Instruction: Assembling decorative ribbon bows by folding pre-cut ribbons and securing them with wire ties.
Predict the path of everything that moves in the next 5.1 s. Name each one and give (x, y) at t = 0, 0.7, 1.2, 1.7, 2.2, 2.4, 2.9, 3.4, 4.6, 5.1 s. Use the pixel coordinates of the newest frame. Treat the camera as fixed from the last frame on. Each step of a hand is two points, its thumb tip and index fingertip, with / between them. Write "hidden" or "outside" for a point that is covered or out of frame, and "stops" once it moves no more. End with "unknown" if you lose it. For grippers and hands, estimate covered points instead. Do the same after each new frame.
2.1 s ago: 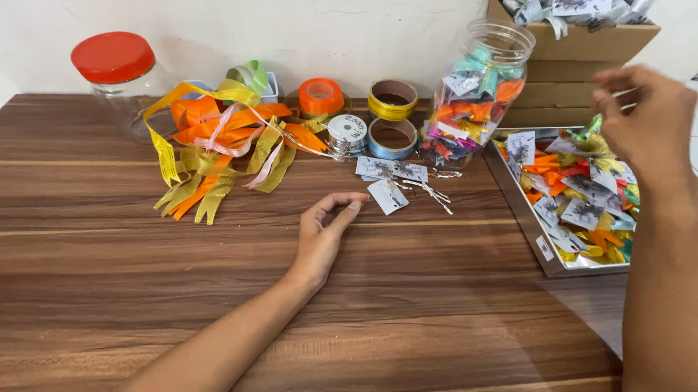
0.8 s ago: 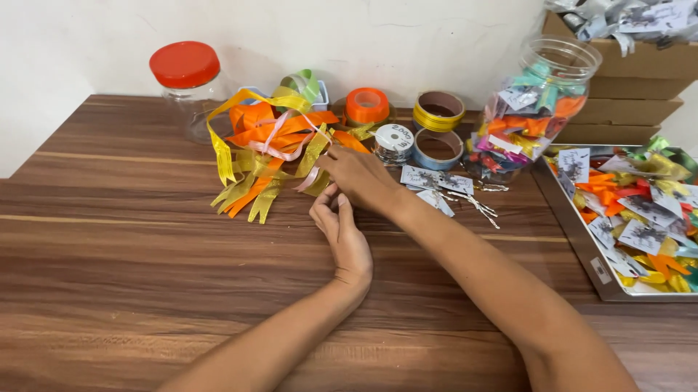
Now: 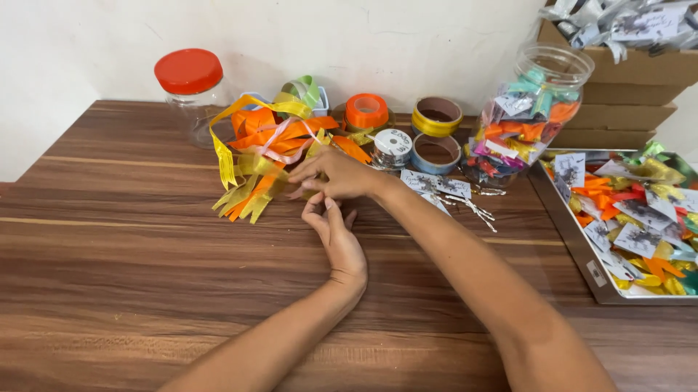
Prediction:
gold glitter ribbon strip: (316, 148) (351, 196) (385, 243) (397, 268) (403, 272) (400, 266) (404, 273) (402, 270) (402, 264) (398, 256)
printed floral gift tag: (454, 188) (454, 188) (454, 188) (457, 183) (419, 209) (408, 204) (410, 206) (408, 204) (428, 226) (421, 218)
white paper gift tag: (434, 204) (434, 204) (434, 204) (434, 204) (434, 204) (434, 204) (443, 209) hidden (451, 211) (444, 192)
bunch of metallic wire ties: (478, 210) (478, 210) hidden hidden hidden hidden hidden hidden (462, 198) (486, 220)
left hand: (327, 199)/(322, 197) (343, 204)/(338, 192) (378, 201)/(391, 198) (396, 210)/(399, 209) (412, 217)/(402, 204) (402, 212)/(393, 202) (406, 212)/(398, 203) (407, 211)/(399, 205) (431, 226)/(424, 219) (419, 219)/(413, 219)

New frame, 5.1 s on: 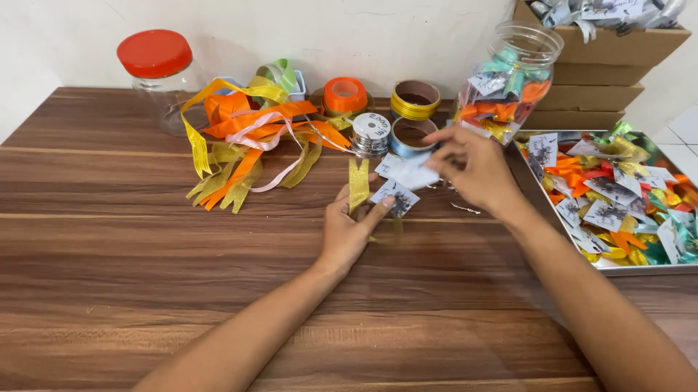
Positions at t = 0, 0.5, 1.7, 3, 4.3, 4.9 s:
gold glitter ribbon strip: (373, 237) (375, 240) (370, 241) (379, 242) (510, 242) (523, 209)
printed floral gift tag: (395, 199) (390, 194) (377, 187) (401, 196) (516, 197) (519, 201)
white paper gift tag: (416, 172) (409, 179) (401, 172) stops
bunch of metallic wire ties: (458, 199) (462, 205) (434, 174) (445, 184) stops
left hand: (393, 200)/(387, 200) (393, 188)/(384, 191) (373, 187)/(364, 181) (387, 202)/(379, 185) (510, 231)/(504, 230) (523, 215)/(504, 230)
right hand: (429, 163)/(428, 136) (418, 186)/(414, 136) (416, 169)/(410, 156) (501, 177)/(536, 173) (565, 193)/(564, 195) (555, 186)/(564, 191)

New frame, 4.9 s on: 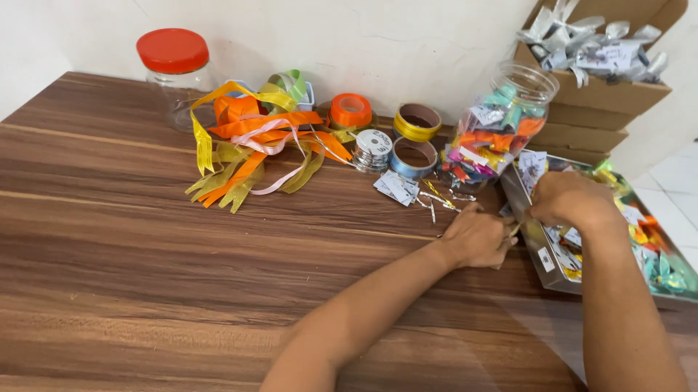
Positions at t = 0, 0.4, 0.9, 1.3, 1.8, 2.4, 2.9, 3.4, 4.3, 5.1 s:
gold glitter ribbon strip: (513, 234) (499, 234) (410, 258) (377, 272) (361, 266) (359, 264) (362, 224) (352, 208) (365, 216) (395, 209)
left hand: (513, 239)/(494, 253) (490, 241)/(492, 247) (413, 182)/(431, 170) (363, 201)/(380, 197) (370, 206)/(387, 205) (350, 191)/(381, 197) (317, 172)/(362, 159) (330, 189)/(286, 164) (349, 205)/(356, 207) (387, 235)/(381, 216)
right hand: (544, 214)/(552, 220) (539, 213)/(541, 218) (461, 224)/(478, 206) (468, 217)/(479, 196) (526, 218)/(526, 208) (481, 198)/(498, 189) (370, 241)/(364, 235) (412, 204)/(409, 176) (375, 234)/(385, 206) (387, 211)/(382, 205)

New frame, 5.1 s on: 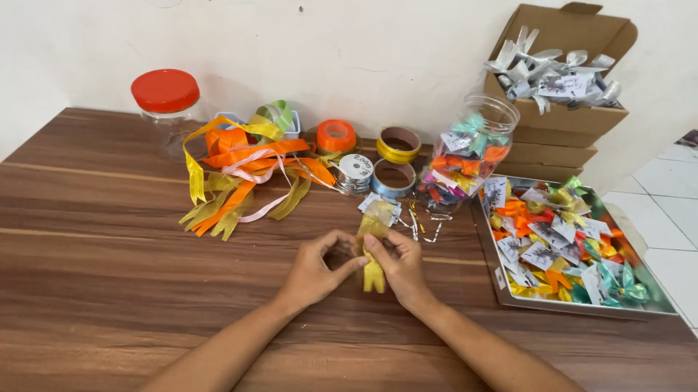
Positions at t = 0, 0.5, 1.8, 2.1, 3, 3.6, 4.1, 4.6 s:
gold glitter ribbon strip: (373, 234) (360, 244) (362, 231) (363, 234) (366, 230) (363, 233) (362, 231) (372, 242)
left hand: (366, 259)/(361, 242) (351, 245)/(357, 239) (362, 247)/(354, 242) (361, 244)/(358, 245) (361, 247)/(358, 242) (365, 249)/(359, 243) (362, 245)/(353, 230) (368, 252)/(362, 232)
right hand: (366, 236)/(362, 230) (354, 263)/(361, 234) (364, 252)/(365, 255) (363, 254)/(372, 251) (367, 245)/(370, 245) (370, 245)/(371, 240) (368, 248)/(371, 236) (382, 232)/(389, 228)

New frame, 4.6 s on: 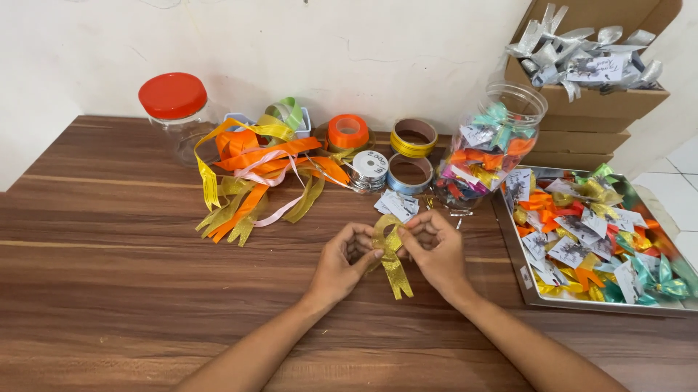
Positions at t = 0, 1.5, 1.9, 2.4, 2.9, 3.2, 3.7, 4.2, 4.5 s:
gold glitter ribbon strip: (388, 244) (381, 235) (393, 242) (380, 229) (384, 214) (383, 230) (385, 234) (394, 239) (387, 235)
left hand: (385, 255)/(377, 233) (385, 254)/(388, 254) (377, 257)/(380, 253) (369, 243)/(371, 242) (367, 242)/(371, 241) (370, 246)/(373, 239) (392, 262)/(381, 250) (385, 263)/(382, 262) (374, 254)/(371, 245)
right hand: (399, 234)/(406, 230) (391, 250)/(395, 212) (384, 256)/(395, 207) (394, 242)/(400, 207) (397, 235)/(398, 223) (401, 233)/(400, 227) (386, 240)/(392, 237) (390, 247)/(389, 231) (380, 252)/(383, 244)

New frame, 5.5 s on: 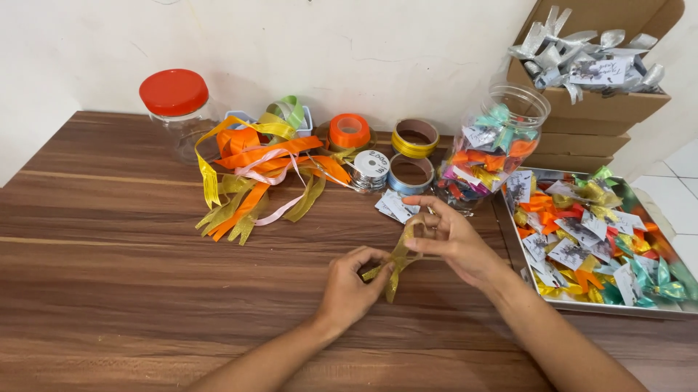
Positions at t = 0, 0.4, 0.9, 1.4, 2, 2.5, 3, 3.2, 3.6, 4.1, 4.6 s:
gold glitter ribbon strip: (401, 250) (396, 253) (380, 237) (384, 242) (382, 242) (381, 242) (392, 253) (389, 252) (384, 247) (380, 265) (381, 263)
left hand: (391, 266)/(395, 260) (386, 260)/(390, 257) (379, 246)/(374, 239) (390, 258)/(379, 247) (390, 256)/(378, 250) (390, 250)/(380, 240) (399, 262)/(390, 254) (391, 258)/(384, 251) (387, 255)/(379, 248) (385, 251)/(374, 248) (389, 253)/(380, 243)
right hand: (406, 244)/(403, 203) (417, 225)/(409, 189) (396, 261)/(395, 217) (394, 256)/(390, 232) (390, 263)/(385, 250) (391, 258)/(389, 246) (394, 236)/(390, 209) (401, 236)/(389, 224) (399, 242)/(388, 225) (390, 247)/(385, 246) (387, 252)/(385, 244)

